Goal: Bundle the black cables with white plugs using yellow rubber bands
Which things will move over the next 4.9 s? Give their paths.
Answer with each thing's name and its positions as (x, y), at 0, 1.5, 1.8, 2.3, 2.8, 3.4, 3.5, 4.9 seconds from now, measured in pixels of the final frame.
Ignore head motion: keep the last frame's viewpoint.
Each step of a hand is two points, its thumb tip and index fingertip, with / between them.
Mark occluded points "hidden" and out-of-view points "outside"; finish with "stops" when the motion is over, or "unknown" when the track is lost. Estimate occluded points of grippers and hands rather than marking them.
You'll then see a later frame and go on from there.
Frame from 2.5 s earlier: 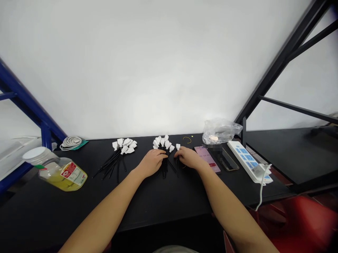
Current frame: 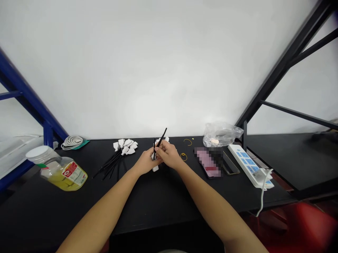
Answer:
bunch of black cables with white plugs: (156, 153) (150, 152) (146, 152) (146, 152) (148, 152) (150, 154) (151, 154) (148, 152)
left hand: (162, 160)/(162, 152) (154, 146)/(155, 153) (147, 143)/(152, 151) (149, 143)/(153, 151) (153, 144)/(154, 149) (153, 149)/(159, 148) (152, 150)/(158, 148) (153, 146)/(153, 146)
right hand: (157, 149)/(156, 149) (158, 150)/(156, 143) (153, 160)/(155, 143) (158, 158)/(153, 149) (170, 154)/(165, 153) (158, 152)/(156, 147) (161, 150)/(160, 146) (165, 154)/(160, 152)

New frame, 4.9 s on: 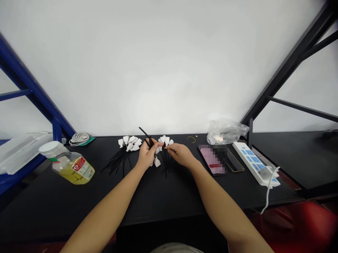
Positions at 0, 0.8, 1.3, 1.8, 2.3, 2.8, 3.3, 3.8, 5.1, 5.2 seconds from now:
left hand: (157, 144)/(157, 143) (155, 142)/(157, 139) (162, 149)/(163, 145) (161, 146)/(160, 146) (157, 144)/(159, 143) (167, 154)/(165, 153) (163, 152)/(165, 151) (154, 139)/(156, 147) (153, 141)/(156, 142) (153, 142)/(156, 142)
right hand: (169, 152)/(163, 149) (176, 141)/(173, 139) (161, 149)/(158, 146) (164, 146)/(165, 148) (173, 142)/(172, 141) (158, 155)/(160, 148) (150, 140)/(156, 146) (160, 148)/(158, 146) (166, 155)/(160, 157) (167, 154)/(163, 156)

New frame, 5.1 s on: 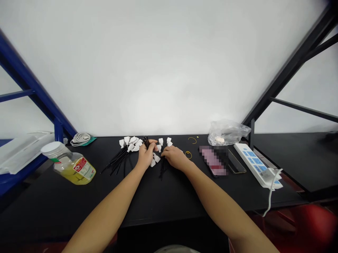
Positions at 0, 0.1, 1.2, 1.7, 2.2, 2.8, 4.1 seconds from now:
right hand: (167, 156)/(161, 157) (168, 155)/(163, 157) (175, 157)/(175, 157) (159, 148)/(160, 149) unknown

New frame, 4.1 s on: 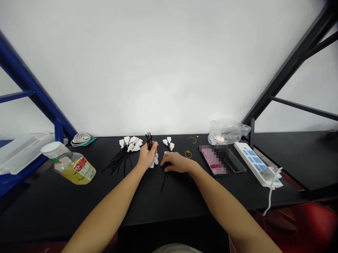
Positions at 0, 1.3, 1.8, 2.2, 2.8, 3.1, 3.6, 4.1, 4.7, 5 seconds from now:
left hand: (156, 142)/(157, 146) (157, 142)/(158, 146) (158, 142)/(158, 146) (161, 146)/(163, 146) (158, 142)/(161, 147) (160, 144)/(160, 144) (161, 145)/(162, 140) (160, 143)/(158, 144) (162, 145)/(162, 142) (158, 142)/(159, 143)
right hand: (165, 171)/(161, 166) (165, 162)/(163, 163) (173, 160)/(171, 155) (165, 153)/(162, 149) (175, 147)/(172, 146) (174, 155)/(169, 154) (167, 144)/(163, 142) (170, 156)/(167, 157) (164, 144)/(164, 144) (162, 148)/(161, 144)

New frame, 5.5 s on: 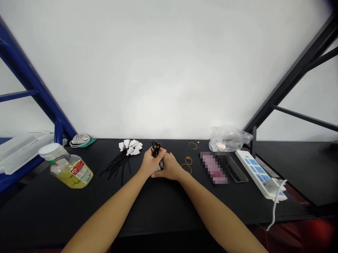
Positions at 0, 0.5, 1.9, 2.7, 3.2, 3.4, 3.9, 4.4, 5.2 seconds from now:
yellow rubber band: (189, 160) (189, 160) (189, 160) (189, 160) (188, 160) (179, 156) (181, 152) (183, 152) (171, 157)
yellow rubber band: (189, 160) (189, 160) (189, 160) (189, 160) (188, 161) (179, 157) (180, 156) (174, 171) (174, 171)
broken yellow rubber band: (187, 168) (187, 168) (188, 171) (193, 142) (194, 145) stops
left hand: (163, 149)/(162, 150) (160, 146)/(157, 158) (162, 148)/(157, 158) (164, 151)/(160, 157) (165, 152)/(162, 157) (168, 154)/(165, 153) (168, 154)/(166, 152) (168, 154)/(166, 152) (168, 154)/(165, 158)
right hand: (153, 176)/(158, 148) (154, 176)/(153, 151) (183, 167)/(183, 166) (194, 143)/(193, 140) (187, 157)/(188, 157) (181, 152)/(182, 153) (182, 149)/(183, 150) (183, 148)/(184, 150) (173, 150)/(174, 148)

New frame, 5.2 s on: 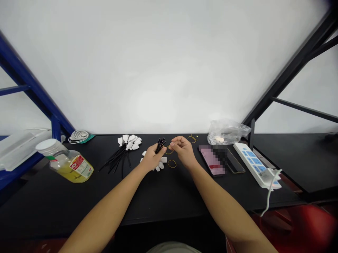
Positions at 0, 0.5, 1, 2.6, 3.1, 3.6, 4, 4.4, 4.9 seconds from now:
bunch of black cables with white plugs: (157, 153) (160, 155) (154, 151) (157, 152) (159, 153) (160, 153) (162, 154) (165, 157) (162, 157)
yellow rubber band: (169, 150) (172, 147) hidden (156, 151) (166, 149) (166, 148) (168, 148) hidden hidden
left hand: (167, 148)/(164, 152) (169, 154)/(168, 156) (165, 146)/(161, 150) (168, 147)/(166, 151) (166, 147)/(163, 151) (167, 148)/(167, 151) (170, 151)/(170, 154) (176, 159)/(175, 161) (170, 156)/(167, 159)
right hand: (171, 144)/(173, 142) (172, 146)/(174, 132) (152, 173)/(154, 172) (154, 170)/(153, 173) (171, 150)/(173, 155) (172, 147)/(168, 140) (172, 146)/(171, 139) (168, 153)/(168, 154) (169, 146)/(172, 150)

